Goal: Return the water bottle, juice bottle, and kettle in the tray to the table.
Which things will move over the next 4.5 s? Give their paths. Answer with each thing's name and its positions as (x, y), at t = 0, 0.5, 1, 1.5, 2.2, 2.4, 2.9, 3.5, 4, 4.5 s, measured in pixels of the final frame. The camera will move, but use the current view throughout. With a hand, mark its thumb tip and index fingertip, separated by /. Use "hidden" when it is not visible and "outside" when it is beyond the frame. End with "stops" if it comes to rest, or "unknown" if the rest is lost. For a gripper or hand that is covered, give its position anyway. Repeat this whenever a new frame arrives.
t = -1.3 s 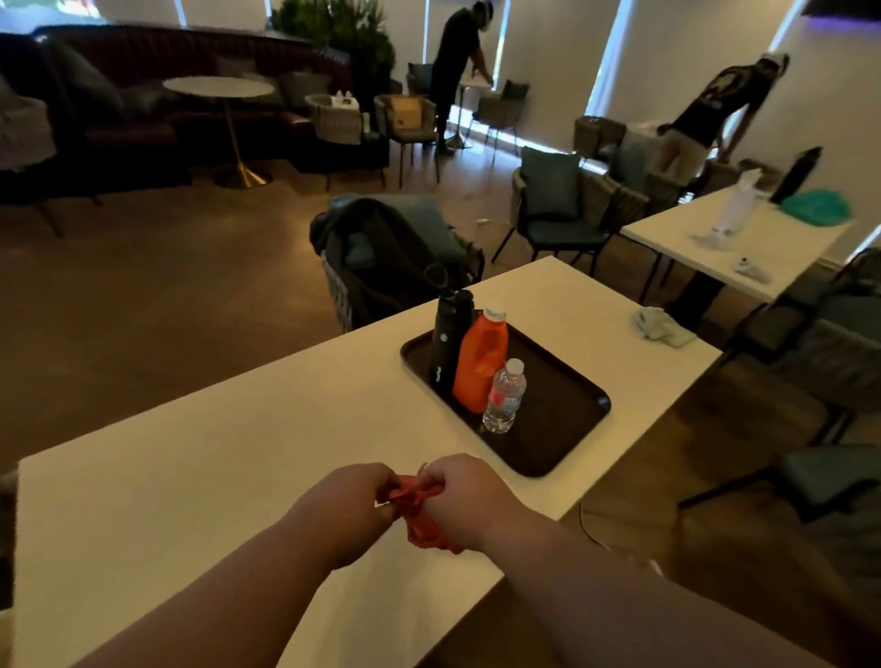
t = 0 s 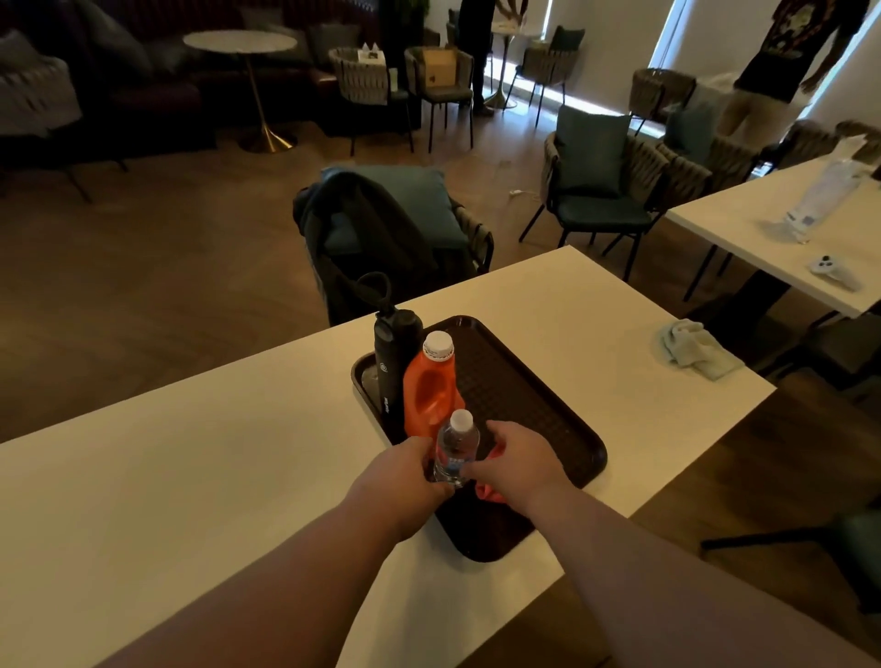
red cloth: (489, 485) (512, 474) stops
small clear water bottle: (456, 449) (458, 440) (396, 464) (205, 485) (183, 432) (185, 434) stops
orange juice bottle: (431, 391) (431, 391) (431, 391) (431, 391) (431, 391) (431, 391) (431, 391) (431, 391) (433, 394) (400, 426)
left hand: (457, 480)/(448, 450) (458, 478)/(460, 443) (389, 447)/(380, 436) (190, 480)/(186, 459) (158, 438)/(172, 422) (162, 442)/(159, 422) (151, 467)/(146, 457) (375, 444)/(364, 413) (425, 404)/(421, 374) (373, 384)/(368, 354)
right hand: (464, 471)/(491, 420) (442, 448)/(453, 436) (381, 477)/(399, 451) (196, 497)/(214, 471) (170, 446)/(190, 430) (167, 451)/(193, 429) (189, 452)/(245, 396) (399, 442)/(424, 425) (441, 376)/(435, 394) (391, 387)/(392, 412)

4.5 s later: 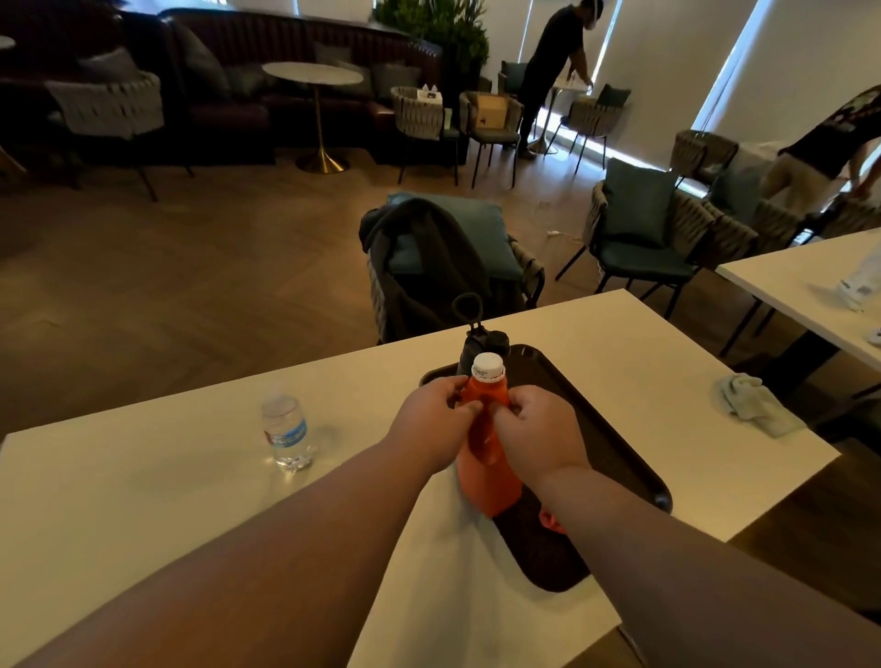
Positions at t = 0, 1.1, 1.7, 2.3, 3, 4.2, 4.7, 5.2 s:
orange juice bottle: (486, 443) (182, 490) (200, 428) (201, 421) stops
black flask (kettle) with loop cap: (478, 351) (478, 351) (478, 351) (478, 351) (478, 351) (470, 379) (373, 422) (136, 527)
left hand: (477, 398)/(468, 370) (128, 468)/(144, 431) (162, 410)/(169, 377) (169, 470)/(128, 452) (392, 461)/(373, 428) (430, 385)/(409, 360) (339, 391)/(337, 374) (73, 523)/(100, 489)
right hand: (496, 403)/(496, 427) (167, 464)/(165, 473) (198, 406)/(192, 409) (207, 458)/(234, 427) (410, 441)/(445, 408) (453, 366)/(481, 342) (346, 412)/(372, 376) (80, 538)/(128, 476)

